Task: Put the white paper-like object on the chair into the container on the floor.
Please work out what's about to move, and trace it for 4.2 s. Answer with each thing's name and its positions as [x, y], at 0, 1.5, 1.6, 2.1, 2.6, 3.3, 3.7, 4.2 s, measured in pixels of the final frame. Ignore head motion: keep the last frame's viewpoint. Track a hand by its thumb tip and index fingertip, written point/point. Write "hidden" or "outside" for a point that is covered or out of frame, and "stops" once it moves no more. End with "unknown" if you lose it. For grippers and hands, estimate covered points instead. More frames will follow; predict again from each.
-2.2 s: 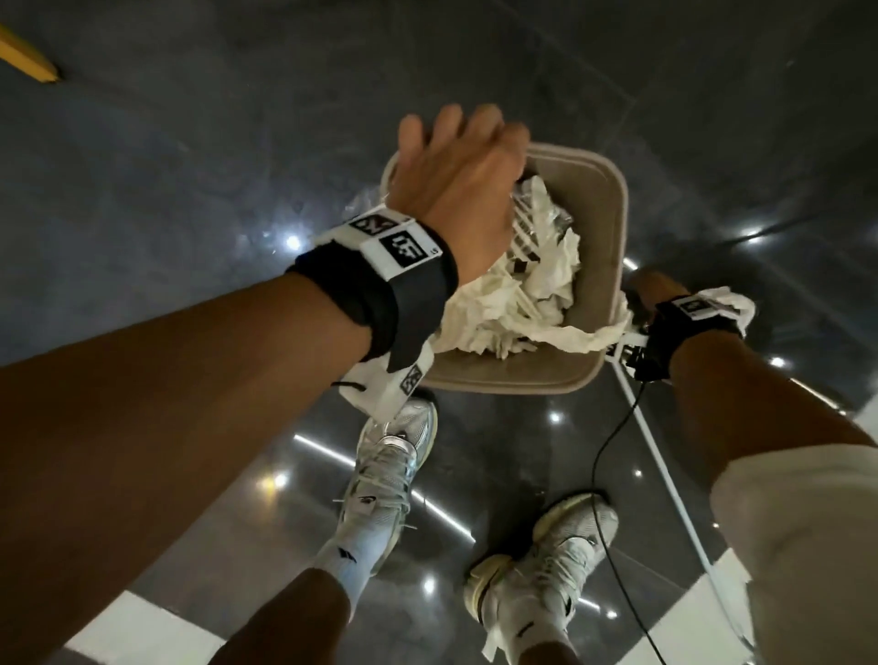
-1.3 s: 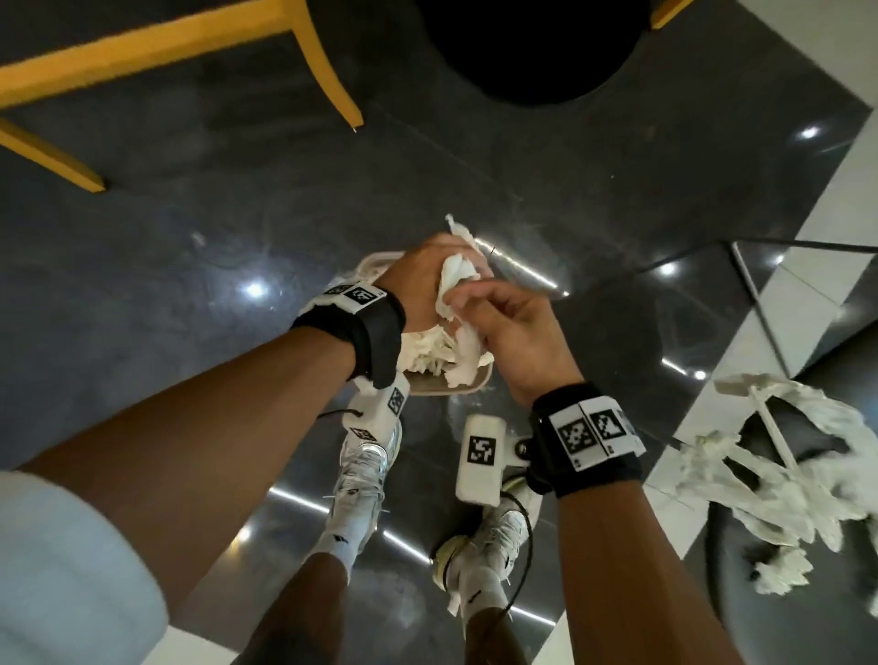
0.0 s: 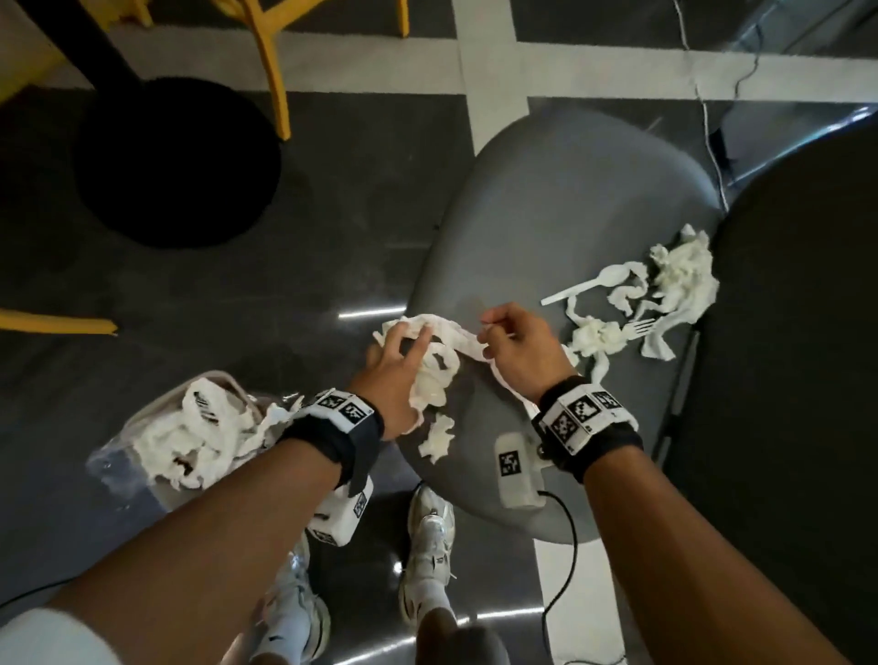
twisted white tissue bunch: [432, 359] [429, 381] [403, 379] [180, 416] [204, 449] [213, 433] stops
white plastic spoon: [590, 285] [478, 297] [446, 295] [135, 405] hidden hidden hidden hidden
small white tissue piece: hidden [492, 386] [492, 386] [492, 386] [492, 386] [492, 386] [492, 386] [548, 394]
left hand: [419, 418]/[429, 325] [417, 405]/[426, 384] [391, 405]/[397, 390] [187, 434]/[183, 413] [176, 448]/[180, 436] [201, 454]/[186, 422] [409, 392]/[424, 352] [519, 384]/[526, 381]
right hand: [487, 330]/[479, 327] [505, 309]/[498, 307] [475, 312]/[474, 311] [218, 411]/[219, 409] [210, 428]/[213, 430] [224, 423]/[218, 408] [477, 347]/[462, 339] [591, 379]/[580, 317]

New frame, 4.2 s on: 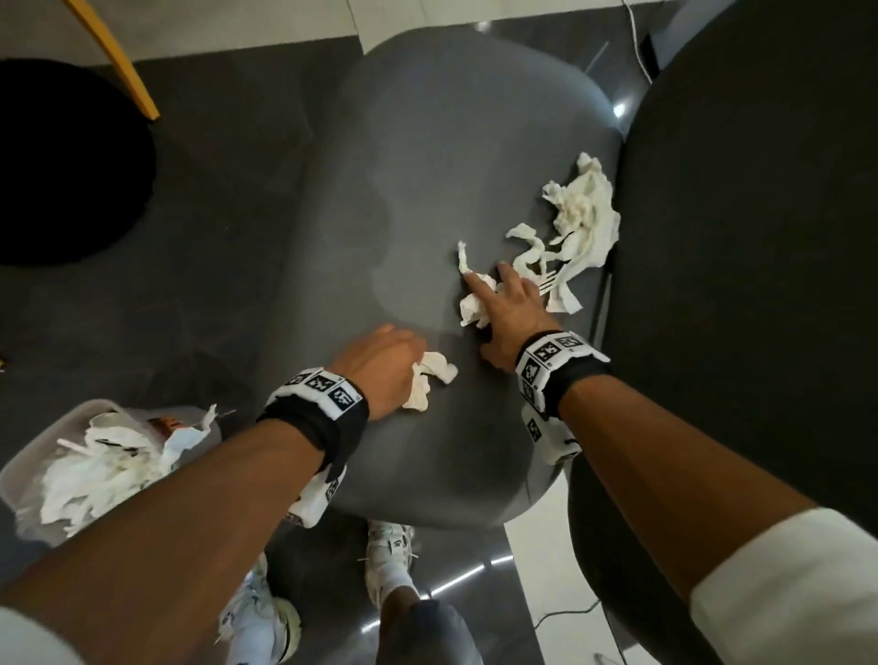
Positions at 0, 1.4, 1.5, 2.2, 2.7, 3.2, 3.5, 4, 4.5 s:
small white tissue piece: [427, 377] [45, 481] [56, 479] hidden hidden hidden hidden hidden hidden
knotted white tissue: [477, 299] [81, 457] [98, 461] hidden hidden hidden hidden hidden hidden
large crumpled white tissue: [583, 222] [583, 222] [583, 222] [583, 222] [583, 222] [588, 229] [556, 245] [464, 281] [160, 368]
left hand: [403, 368]/[415, 363] [82, 486]/[104, 475] [104, 477]/[123, 475] [59, 465]/[70, 462] [339, 299]/[349, 274] [547, 260]/[617, 198] [534, 256]/[569, 231] [474, 288]/[468, 287] [152, 374]/[154, 371]
right hand: [489, 348]/[470, 280] [107, 459]/[117, 451] [123, 461]/[135, 456] [93, 471]/[99, 463] [401, 316]/[395, 316] [562, 280]/[572, 270] [544, 290]/[584, 278] [466, 289]/[469, 275] [146, 397]/[151, 379]

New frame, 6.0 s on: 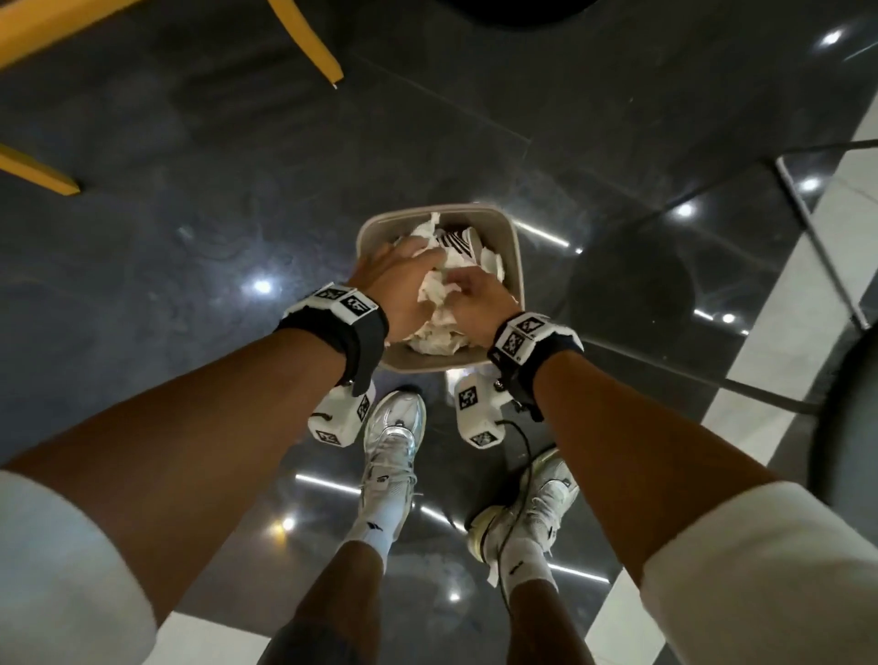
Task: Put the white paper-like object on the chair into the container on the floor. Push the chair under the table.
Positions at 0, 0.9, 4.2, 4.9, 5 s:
left hand: [430, 309]/[442, 258] [425, 329]/[426, 302] unknown
right hand: [444, 297]/[443, 279] [470, 364]/[464, 304] outside unknown

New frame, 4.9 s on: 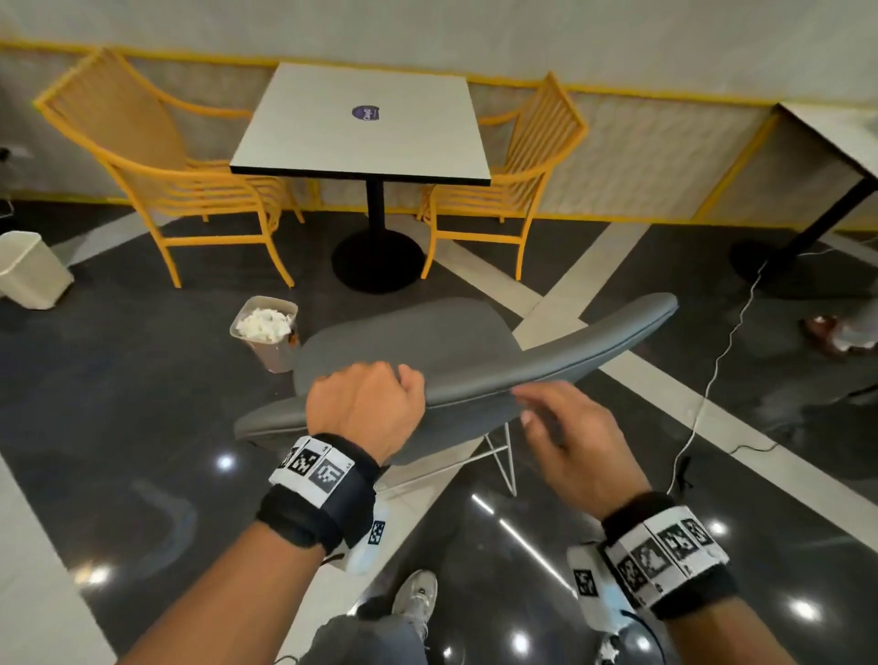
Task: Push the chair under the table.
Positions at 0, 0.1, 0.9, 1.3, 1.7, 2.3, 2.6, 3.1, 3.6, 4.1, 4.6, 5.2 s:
gray padded chair: [446, 373] [447, 376] [436, 381] [431, 381] [417, 379] [391, 376] [392, 377] [390, 364] [379, 337] [369, 299] [370, 278] [366, 262]
left hand: [403, 369]/[384, 412] [402, 369]/[381, 412] [388, 377]/[377, 415] [378, 371]/[360, 402] [307, 351]/[289, 376] [212, 333]/[200, 357] [219, 331]/[214, 353] [227, 309]/[229, 326] [228, 253]/[228, 269] [231, 180]/[233, 198] [246, 145]/[247, 165] [251, 129]/[251, 146]
right hand: [527, 418]/[514, 397] [534, 382]/[524, 364] [586, 311]/[608, 340] [584, 305]/[597, 337] [536, 314]/[551, 346] [449, 325]/[471, 358] [458, 324]/[478, 355] [464, 298]/[483, 330] [440, 241]/[455, 270] [413, 184]/[427, 208] [411, 153]/[423, 175] [410, 135]/[421, 156]

